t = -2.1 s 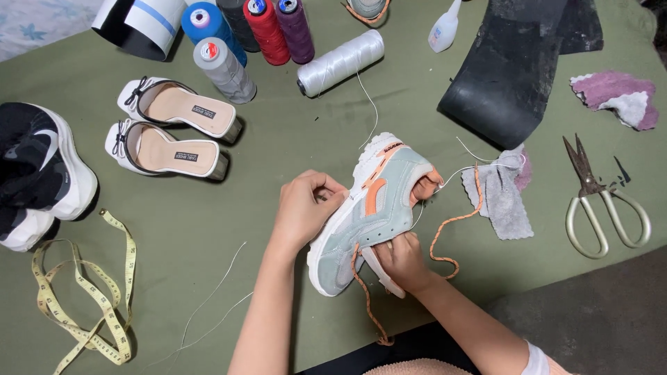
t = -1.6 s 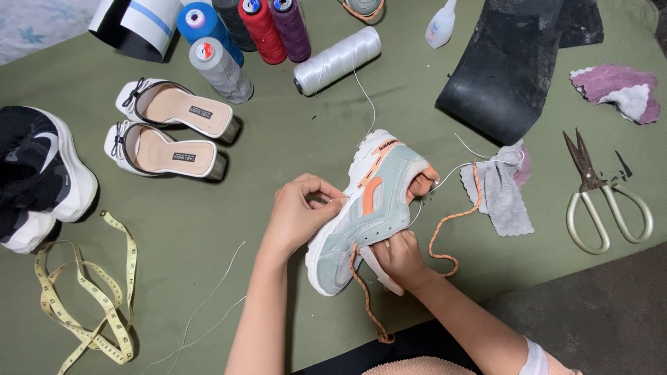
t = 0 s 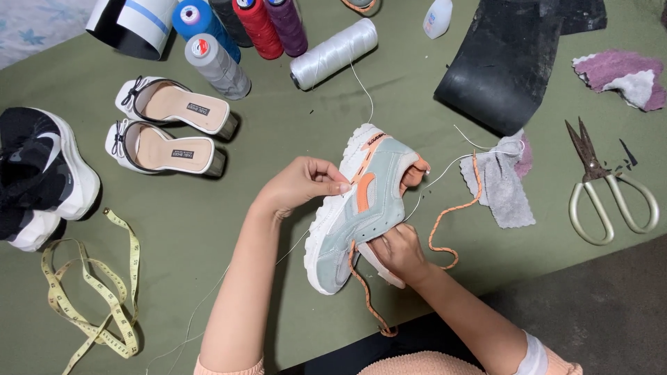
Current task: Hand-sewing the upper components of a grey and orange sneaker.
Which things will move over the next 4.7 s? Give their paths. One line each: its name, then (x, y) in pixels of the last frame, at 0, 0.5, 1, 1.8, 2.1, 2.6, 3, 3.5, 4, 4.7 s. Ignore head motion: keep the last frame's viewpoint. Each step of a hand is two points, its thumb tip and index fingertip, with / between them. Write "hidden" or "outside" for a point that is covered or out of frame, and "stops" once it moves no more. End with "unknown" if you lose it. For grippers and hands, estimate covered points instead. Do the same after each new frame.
loose white sewing thread: (290, 250) (288, 253) (240, 297) (241, 297) (252, 288) stops
left hand: (349, 191)/(348, 183) (350, 190)/(346, 181) (349, 188)/(341, 183) (338, 195)/(332, 186) (323, 209)/(324, 185) (329, 206)/(330, 204) (326, 207)/(329, 206) (323, 209)/(325, 207) stops
right hand: (373, 234)/(378, 242) (374, 233)/(376, 239) (375, 234)/(379, 240) (374, 236)/(378, 240) (373, 236)/(378, 239) (363, 232)/(377, 227) (368, 232)/(372, 233) (360, 230)/(365, 216) stops

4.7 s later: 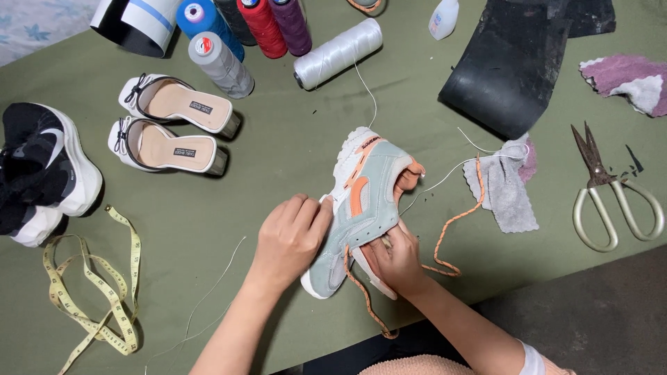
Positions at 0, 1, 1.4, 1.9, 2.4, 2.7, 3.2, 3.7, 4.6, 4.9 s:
grey and orange sneaker: (361, 209) (365, 203) (357, 200) (354, 203) (359, 202) (360, 204) (365, 192) (359, 208) stops
wooden-handled sewing awl: (386, 242) hidden hidden hidden (367, 215) (372, 207) (402, 225) (404, 227) (393, 235) (394, 259)
loose white sewing thread: (221, 316) (221, 316) (221, 316) (221, 316) (221, 316) (216, 318) (209, 326) (234, 318) (237, 313) (241, 315)
left hand: (324, 206)/(323, 208) (349, 234)/(332, 196) (332, 210)/(330, 185) (320, 198)/(327, 186) (324, 198)/(328, 187) (325, 199)/(330, 189) (322, 195)/(324, 196) (305, 203)/(306, 175) (312, 210)/(325, 200) (317, 214)/(327, 204)
right hand: (365, 231)/(366, 218) (363, 231)/(375, 228) (368, 210)/(371, 211) (372, 217)/(371, 199) (384, 217)/(379, 203) (372, 212)/(388, 214) (406, 240)/(429, 236) (406, 237)/(407, 227) (396, 243)/(397, 227) (415, 257)/(384, 250)

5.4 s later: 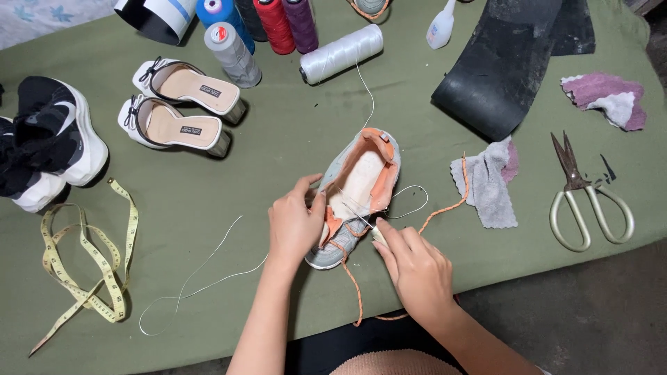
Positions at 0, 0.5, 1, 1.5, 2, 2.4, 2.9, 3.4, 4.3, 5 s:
grey and orange sneaker: (352, 197) (352, 196) (351, 197) (347, 200) (347, 200) (347, 200) (347, 200) (347, 200) (353, 193) (380, 195)
wooden-handled sewing awl: (376, 232) (478, 233) (604, 220) (605, 226) (523, 271) (435, 213) (463, 179) (455, 190) (408, 205) (393, 226)
large metal scissors: (582, 191) (582, 191) (582, 191) (570, 204) (463, 241) (199, 265) (58, 280) (58, 275) (44, 281) hidden
loose white sewing thread: (233, 275) (234, 278) (234, 278) (234, 278) (234, 278) (234, 278) (235, 275) (241, 274) (244, 262) (244, 262)
left hand: (318, 196)/(321, 180) (323, 196)/(319, 175) (327, 203)/(300, 172) (408, 273)/(405, 247) (480, 279)/(481, 258) (192, 289)/(214, 261) (37, 292)/(58, 287) (85, 274)/(32, 284) (332, 209)/(319, 181) (337, 214)/(341, 196)
right hand: (377, 241)/(380, 222) (459, 227)/(471, 219) (578, 223)/(612, 226) (567, 235)/(589, 247) (480, 282)/(505, 285) (398, 221)/(415, 215) (426, 191)/(458, 198) (414, 198)/(444, 203) (401, 214)/(405, 202) (404, 229)/(405, 230)

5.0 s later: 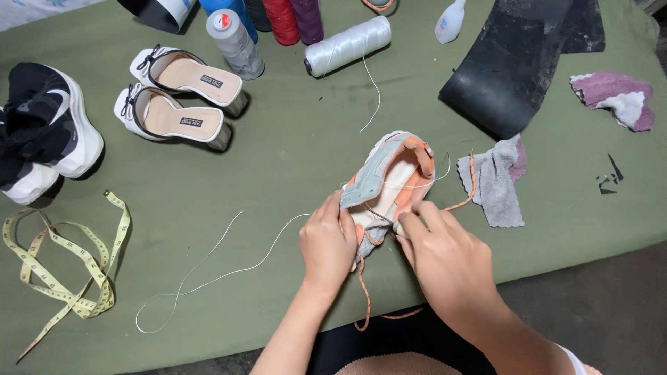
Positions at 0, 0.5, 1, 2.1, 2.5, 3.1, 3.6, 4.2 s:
grey and orange sneaker: (384, 194) (393, 195) (390, 220) (382, 208) (371, 196) (355, 194) (352, 196) (353, 201)
wooden-handled sewing awl: (397, 226) (413, 222) (433, 253) (420, 239) (405, 214) (376, 210) stops
left hand: (338, 213)/(342, 194) (347, 219)/(351, 201) (369, 256)/(382, 238) (363, 235)/(355, 201) (359, 232)/(335, 184) (328, 188)/(326, 196) (333, 196)/(334, 189) (321, 178)/(324, 191)
right hand: (408, 229)/(409, 230) (412, 235)/(425, 225) (425, 255)/(428, 245) (412, 243)/(414, 231) (397, 220)/(400, 207) (383, 217)/(388, 216) (382, 219)/(388, 212) (381, 223)/(376, 209)

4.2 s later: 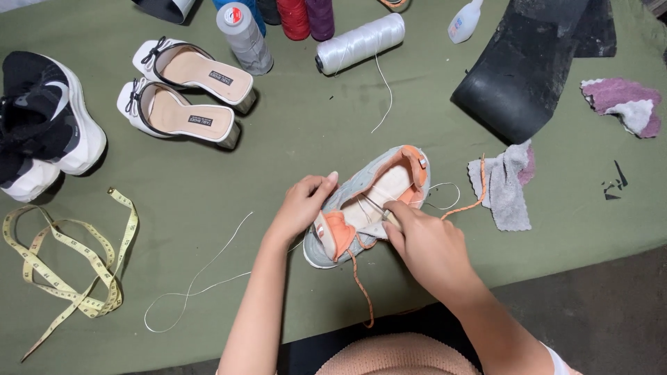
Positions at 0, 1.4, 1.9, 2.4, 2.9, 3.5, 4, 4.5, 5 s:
grey and orange sneaker: (367, 205) (366, 207) (366, 206) (369, 207) (371, 204) (373, 206) (373, 206) (375, 208) (420, 217)
wooden-handled sewing awl: (389, 216) (379, 222) (408, 218) (414, 214) (381, 228) (377, 222) (376, 224) (369, 217) (415, 274)
loose white sewing thread: (229, 279) (241, 281) (246, 279) (248, 278) (258, 274) stops
left hand: (334, 180)/(335, 193) (319, 194)/(320, 198) (321, 197)/(320, 201) (324, 200)/(321, 203) (354, 228)/(343, 195) (340, 210)/(339, 199) (341, 215)/(338, 203) (344, 215)/(341, 209) (383, 250)/(385, 232)
right hand: (394, 227)/(389, 213) (389, 230)/(388, 231) (402, 228)/(394, 219) (412, 219)/(405, 212) (391, 230)/(388, 221) (381, 231)/(384, 218) (381, 232)/(382, 220) (378, 228)/(383, 231) (403, 266)/(414, 253)

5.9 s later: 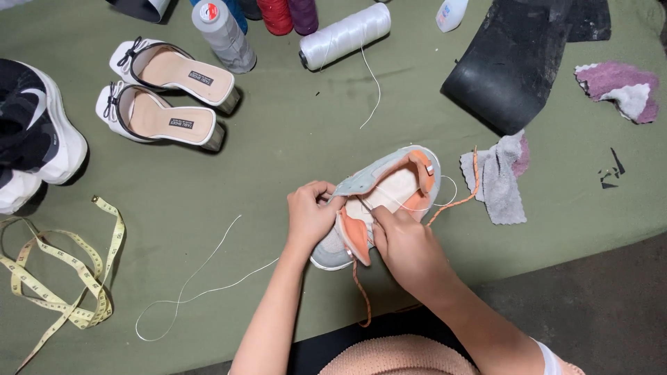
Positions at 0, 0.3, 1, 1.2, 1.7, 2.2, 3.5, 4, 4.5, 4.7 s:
wooden-handled sewing awl: (370, 210) (371, 211) (371, 213) (372, 213) (372, 212) (372, 210) (453, 250) (453, 182) stops
left hand: (340, 199)/(341, 198) (342, 200)/(342, 197) (345, 201)/(344, 195) (345, 203)/(344, 193) (345, 203)/(344, 194) (345, 202)/(344, 195) (358, 217)/(344, 215) (401, 193)/(396, 183) (395, 168)/(394, 173) (408, 172)/(399, 182)
right hand: (379, 229)/(379, 225) (379, 230)/(377, 222) (380, 229)/(384, 233) (380, 228)/(379, 228) (380, 230)/(378, 224) (380, 227)/(381, 228) (439, 249)/(431, 231) (430, 190)/(451, 165) (439, 186)/(454, 164) (439, 188)/(452, 165)

